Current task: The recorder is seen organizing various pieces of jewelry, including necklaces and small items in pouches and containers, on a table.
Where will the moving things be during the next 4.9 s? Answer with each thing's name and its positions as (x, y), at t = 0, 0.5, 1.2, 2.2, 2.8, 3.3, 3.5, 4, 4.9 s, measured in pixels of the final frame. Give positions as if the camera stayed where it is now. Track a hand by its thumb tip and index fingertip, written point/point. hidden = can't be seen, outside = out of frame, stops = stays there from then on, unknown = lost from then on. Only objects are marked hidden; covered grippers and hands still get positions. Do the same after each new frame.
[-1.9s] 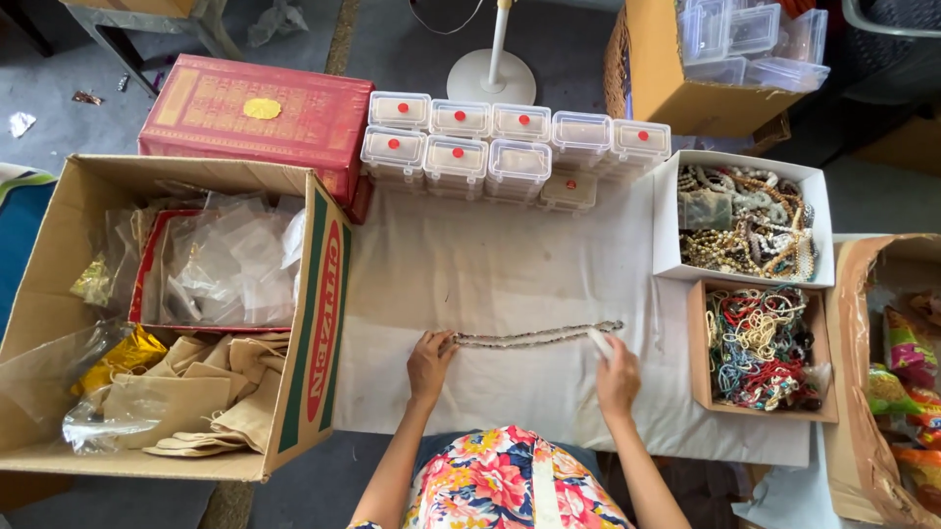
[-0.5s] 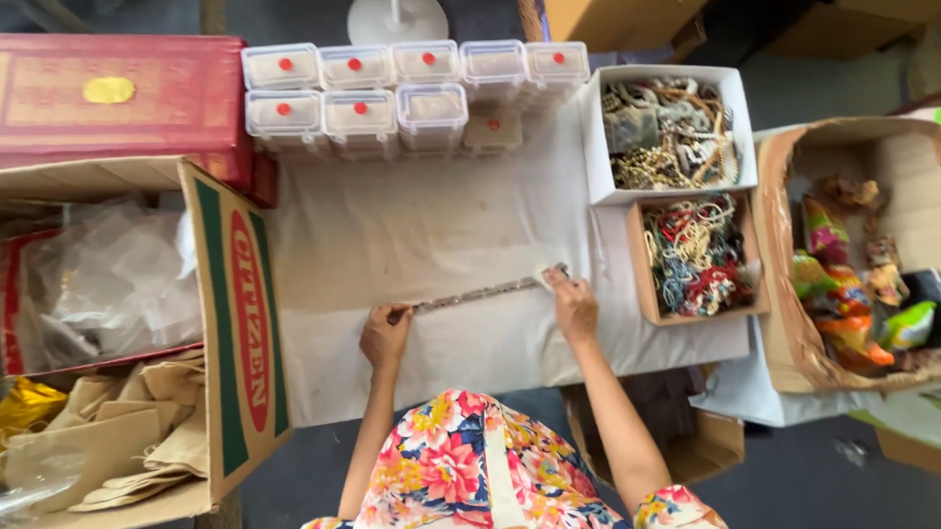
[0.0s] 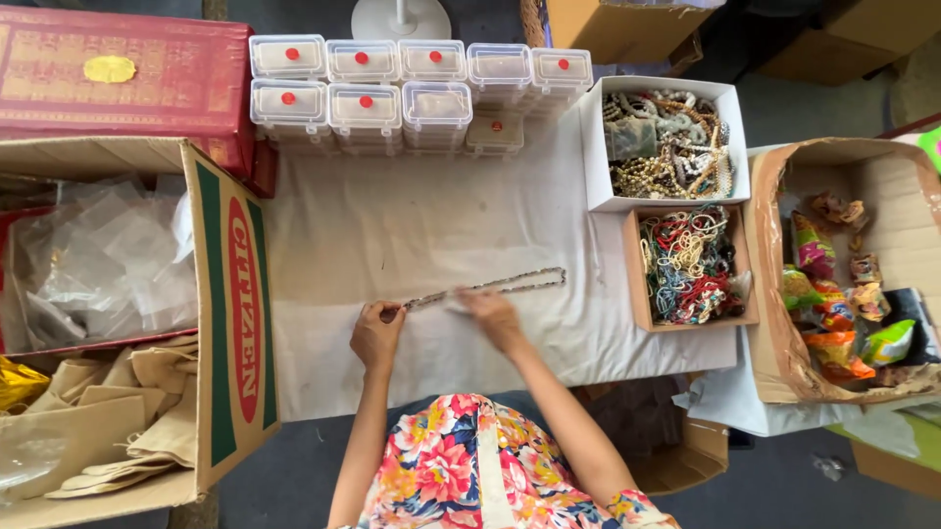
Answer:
dark beaded necklace: (493, 285) (482, 288) (490, 286) (479, 285) (474, 287) (487, 283) (487, 294) (497, 289) (490, 308)
small white cloth: (457, 300) (560, 273) (576, 275) (550, 258) (486, 284) (565, 263) (572, 275) (593, 280) (519, 273)
left hand: (403, 309)/(397, 308) (406, 310)/(400, 309) (411, 304)/(408, 298) (406, 316)/(401, 314) (407, 314)/(401, 312) (405, 312)/(399, 311) (403, 311)/(397, 310) (408, 310)/(397, 304) (422, 308)/(417, 301)
right hand: (476, 308)/(457, 291) (559, 279)/(558, 256) (575, 278)/(569, 273) (550, 264)/(545, 253) (505, 294)/(487, 274) (568, 273)/(558, 256) (570, 281)/(568, 271) (584, 283)/(586, 276) (516, 284)/(527, 262)

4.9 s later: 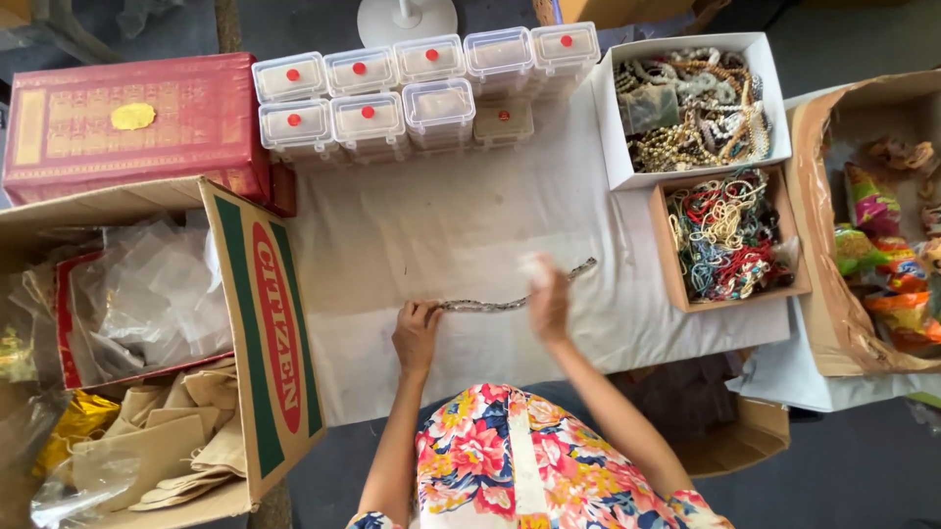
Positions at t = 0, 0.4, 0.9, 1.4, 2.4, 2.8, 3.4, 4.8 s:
dark beaded necklace: (507, 306) (513, 300) (517, 298) (508, 296) (504, 279) (519, 276) (522, 285) (515, 298)
small white cloth: (534, 269) (553, 276) (457, 307) (596, 281) (581, 249) (481, 294) (448, 310) (589, 268)
right hand: (532, 280)/(541, 257) (557, 287)/(546, 268) (468, 324)/(451, 309) (600, 289)/(594, 265) (583, 265)/(577, 243) (492, 306)/(473, 293) (470, 320)/(449, 304) (585, 276)/(584, 265)

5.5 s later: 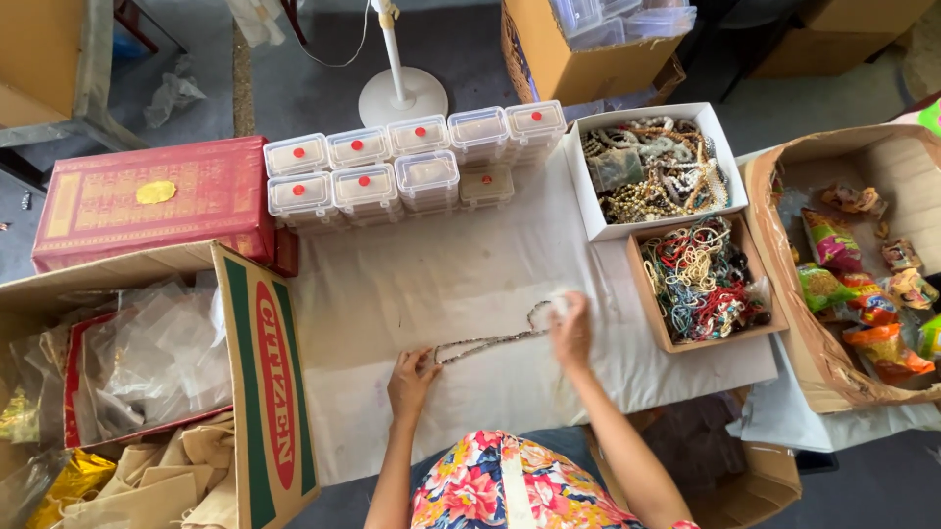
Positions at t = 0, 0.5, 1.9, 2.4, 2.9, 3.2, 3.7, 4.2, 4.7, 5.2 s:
dark beaded necklace: (497, 341) (491, 341) (515, 332) (508, 339) (501, 344) (505, 345) (511, 329) (528, 325) (496, 332) (516, 329)
small white cloth: (557, 306) (497, 320) (447, 345) (582, 309) (581, 343) (599, 362) (598, 318) (478, 327) (524, 320) (447, 342)
right hand: (550, 308)/(570, 292) (515, 334)/(500, 321) (467, 357)/(451, 343) (593, 315)/(584, 302) (581, 340)/(575, 329) (585, 354)/(589, 343) (596, 318)/(590, 306) (483, 336)/(485, 323) (546, 328)/(527, 316) (471, 355)/(455, 342)

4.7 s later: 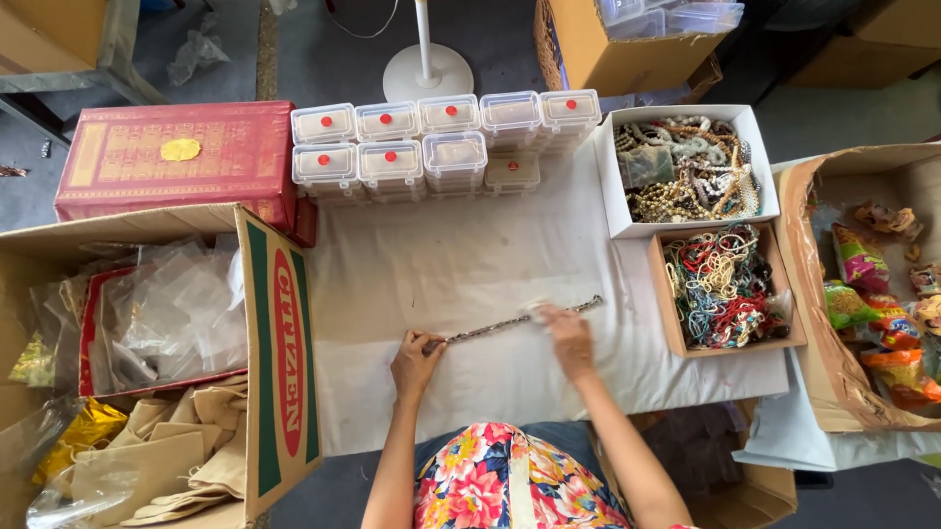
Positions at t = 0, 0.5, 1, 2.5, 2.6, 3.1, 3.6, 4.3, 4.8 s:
dark beaded necklace: (512, 322) (537, 319) (511, 320) (528, 323) (531, 319) (521, 314) (523, 310) (506, 312) (506, 312)
small white cloth: (538, 312) (462, 327) (575, 299) (605, 298) (619, 290) (660, 284) (755, 296) (552, 306) (636, 292)
left hand: (445, 346)/(441, 341) (446, 345)/(440, 341) (445, 344)/(438, 343) (448, 343)/(442, 342) (447, 342)/(441, 342) (442, 339)/(434, 338) (441, 338)/(434, 338) (526, 328)/(528, 310) (401, 369)/(411, 360)
right hand: (559, 322)/(542, 308) (483, 342)/(468, 328) (591, 311)/(579, 298) (621, 297)/(616, 287) (633, 289)/(629, 280) (678, 287)/(675, 277) (778, 300)/(784, 294) (579, 296)/(566, 287) (658, 293)/(655, 283)

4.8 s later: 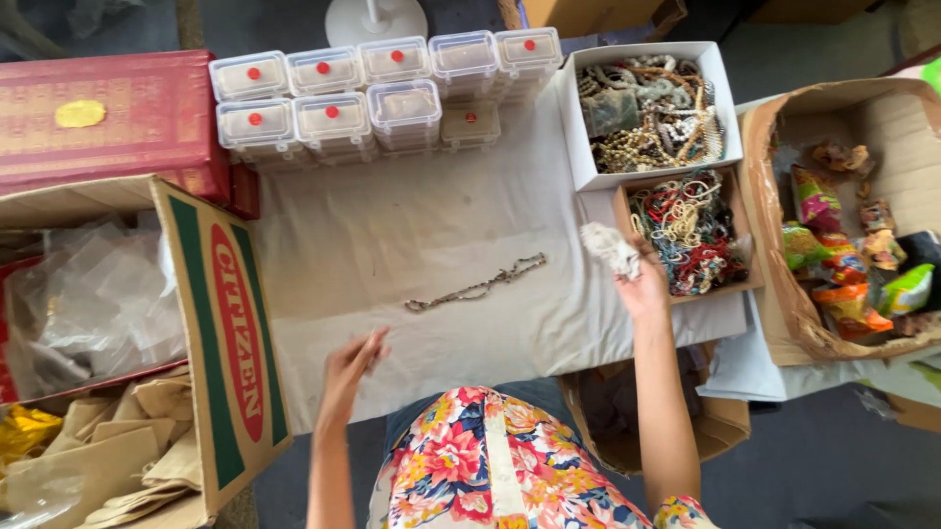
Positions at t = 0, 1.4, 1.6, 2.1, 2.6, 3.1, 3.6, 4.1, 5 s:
dark beaded necklace: (478, 288) (490, 337) (491, 347) (471, 375) (513, 369) (503, 351) (456, 373) (481, 392) (544, 359)
small white cloth: (612, 248) (650, 205) stops
left hand: (373, 343)/(383, 333) (438, 357)/(435, 346) (462, 339)/(461, 329) (455, 284)/(483, 283) (467, 334)/(457, 335) (433, 305)/(422, 308) (440, 275)/(452, 275) (465, 283)/(465, 270) (476, 278)/(480, 282)
right hand: (634, 247)/(631, 236) (482, 308)/(482, 300) (487, 305)/(480, 295) (474, 273)/(467, 266) (613, 217)/(587, 201) (580, 253)/(581, 237) (486, 285)/(478, 262) (477, 292)/(466, 266) (493, 269)/(461, 275)

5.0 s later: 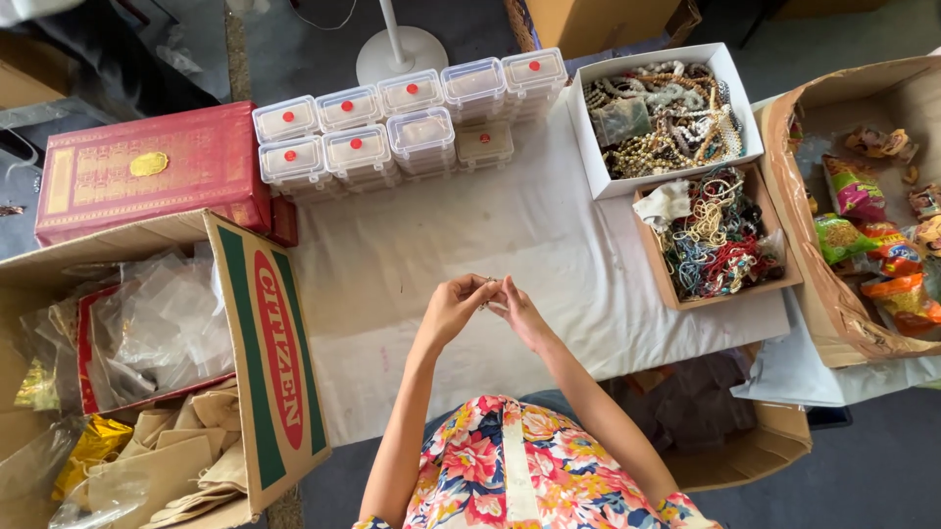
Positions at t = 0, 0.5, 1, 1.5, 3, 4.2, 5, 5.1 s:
dark beaded necklace: (490, 291) (473, 295) (469, 297) (467, 305) (468, 305) (463, 315) (493, 306) (493, 309)
left hand: (492, 283)/(496, 288) (469, 277)/(466, 283) (459, 284)/(455, 283) (436, 292)/(431, 288) (468, 302)/(458, 275) (461, 294)/(466, 284) (493, 313)/(497, 319) (494, 310)/(502, 317)
right hand: (510, 276)/(481, 285) (490, 307)/(483, 301) (498, 302)/(497, 304) (507, 301)/(507, 299) (488, 320)/(478, 289) (478, 314)/(473, 308) (496, 289)/(491, 280) (494, 287)/(492, 277)

